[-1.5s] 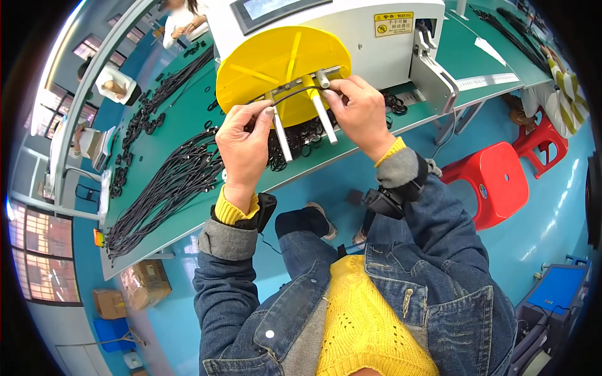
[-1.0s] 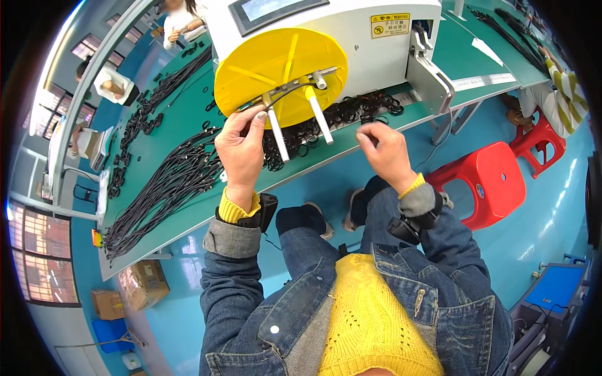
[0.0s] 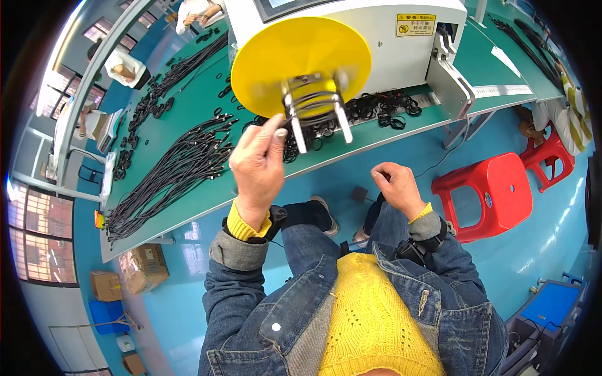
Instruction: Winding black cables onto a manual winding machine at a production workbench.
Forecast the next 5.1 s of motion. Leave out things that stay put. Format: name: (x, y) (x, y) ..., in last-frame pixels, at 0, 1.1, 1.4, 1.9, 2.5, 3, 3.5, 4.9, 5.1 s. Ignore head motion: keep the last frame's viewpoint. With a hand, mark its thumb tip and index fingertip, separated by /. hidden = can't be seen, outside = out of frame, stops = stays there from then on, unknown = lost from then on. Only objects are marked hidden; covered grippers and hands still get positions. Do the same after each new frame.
black cable: (313, 105) (316, 99) (322, 105) (323, 101) (329, 103) (345, 177) (332, 216) (333, 224) (313, 212)
left hand: (281, 129)/(276, 112) (302, 112)/(291, 83) (307, 118)/(294, 84) (311, 116)/(306, 93) (323, 116)/(313, 111) (345, 193)/(334, 187) (339, 206)/(350, 212) (345, 235)/(342, 239) (327, 216)/(326, 221)
right hand: (376, 173)/(376, 171) (339, 114)/(348, 70) (334, 117)/(344, 71) (328, 121)/(336, 85) (326, 115)/(344, 97) (350, 172)/(356, 162) (335, 200)/(339, 193) (336, 219)/(328, 213) (332, 198)/(325, 190)

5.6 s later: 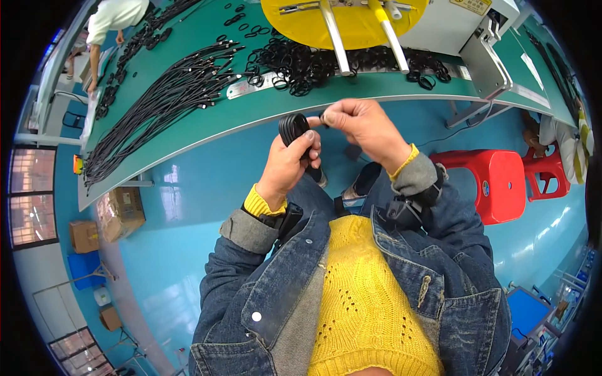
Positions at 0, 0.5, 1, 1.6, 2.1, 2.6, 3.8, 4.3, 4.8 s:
black cable: (296, 134) (314, 147) (336, 160) (319, 159) (229, 85) (170, 44) hidden hidden hidden
black cable: hidden hidden hidden hidden hidden hidden (369, 30) (355, 5) (321, 6)
small black elastic band: (325, 119) (335, 167) (331, 180) (319, 160) hidden hidden hidden hidden hidden
left hand: (314, 135)/(318, 135) (325, 149)/(327, 152) (346, 185)/(344, 176) (304, 146)/(341, 152) (350, 177)/(342, 169) (186, 81)/(185, 80) (339, 34)/(340, 22) (326, 15)/(326, 9) (292, 25)/(290, 12)
right hand: (328, 110)/(327, 116) (342, 175)/(334, 178) (341, 168)/(332, 148) (356, 130)/(351, 136) (314, 161)/(331, 152) (333, 180)/(342, 186) (405, 55)/(409, 40) (393, 33)/(398, 36) (396, 101)/(398, 103)

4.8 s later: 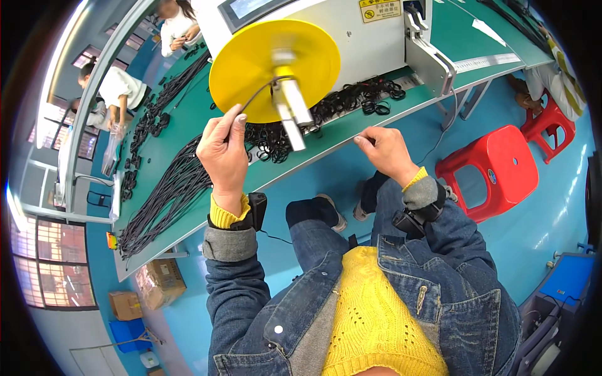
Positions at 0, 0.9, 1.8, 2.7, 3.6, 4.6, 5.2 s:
black cable: (259, 92) (290, 96) (303, 103) (343, 190) (338, 227) (337, 220) (342, 220)
left hand: (243, 117)/(238, 107) (284, 120)/(276, 99) (291, 116)/(282, 98) (341, 209)/(333, 198) (355, 223)/(353, 231) (347, 231)/(347, 237) (346, 229)/(343, 228)
right hand: (358, 139)/(363, 139) (340, 132)/(347, 130) (314, 114)/(316, 84) (349, 187)/(345, 178) (347, 216)/(349, 207) (341, 218)/(337, 213) (351, 213)/(353, 210)

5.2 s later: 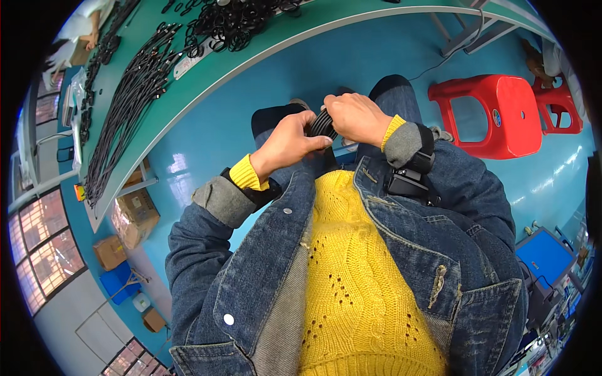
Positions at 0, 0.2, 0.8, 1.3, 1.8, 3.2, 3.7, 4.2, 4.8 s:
black cable: (322, 126) (321, 130) (322, 134) (324, 130) (324, 128) (266, 80) (310, 100) (300, 101) (309, 154)
small black elastic band: hidden hidden hidden hidden hidden (292, 78) (315, 90) hidden hidden
left hand: (328, 138)/(323, 136) (326, 130)/(325, 134) (328, 123)/(332, 134) (339, 149)/(333, 150) (343, 143)/(337, 145) (283, 75)/(285, 79) (325, 115)/(316, 111) (317, 111)/(305, 92) (306, 160)/(298, 159)
right hand: (334, 118)/(337, 115) (333, 120)/(335, 118) (332, 121)/(332, 118) (330, 128)/(332, 121) (328, 125)/(331, 111) (303, 91)/(297, 93) (326, 97)/(305, 71) (321, 92)/(322, 86) (321, 143)/(336, 134)

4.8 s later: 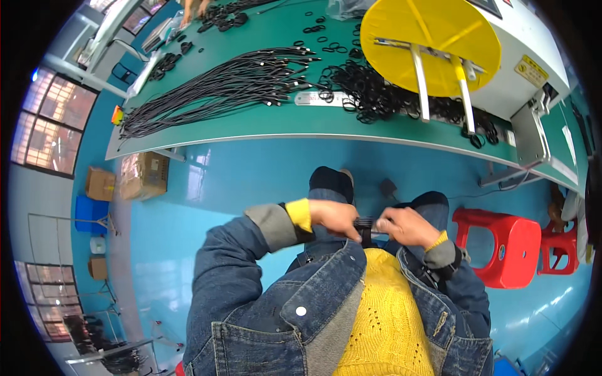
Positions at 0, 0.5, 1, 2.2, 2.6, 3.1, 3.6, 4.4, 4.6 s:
black cable: (363, 228) (239, 37) stops
black cable: hidden hidden hidden (419, 56) (420, 62) (438, 82) (453, 83) (452, 98) (450, 99)
left hand: (359, 232)/(352, 227) (252, 81)/(250, 72) (250, 74)/(253, 69) (388, 65)/(388, 59) (381, 71)/(381, 57) (402, 98)/(408, 77) (447, 99)/(449, 66) (443, 103)/(441, 78) (444, 105)/(442, 87)
right hand: (378, 225)/(388, 222) (387, 234)/(392, 225) (400, 214)/(404, 201) (452, 156)/(453, 157) (428, 191)/(429, 191) (422, 191)/(423, 193) (441, 115)/(474, 94) (440, 103)/(470, 84) (438, 104)/(459, 92)

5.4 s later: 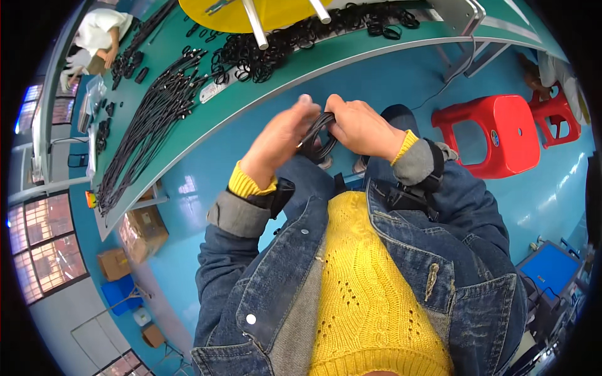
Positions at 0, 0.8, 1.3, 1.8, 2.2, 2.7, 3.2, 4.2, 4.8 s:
black cable: (320, 136) (334, 154) (310, 141) (313, 144) (316, 137) (287, 122) (301, 135) (312, 147) hidden
small black elastic band: hidden hidden hidden (310, 40) (316, 39) (310, 102) (329, 156) (311, 146) hidden
left hand: (318, 110)/(324, 120) (348, 164)/(346, 168) (327, 142)/(329, 144) (330, 147)/(331, 148) (333, 141)/(335, 140) (306, 119)/(311, 119) (316, 134)/(316, 135) (293, 139)/(333, 135) (348, 172)/(346, 161)
right hand: (331, 121)/(334, 110) (334, 149)/(331, 138) (327, 67)/(326, 56) (315, 36)/(316, 32) (323, 33)/(322, 29) (319, 95)/(316, 97) (336, 156)/(328, 158) (333, 106)/(330, 116) (304, 148)/(327, 134)

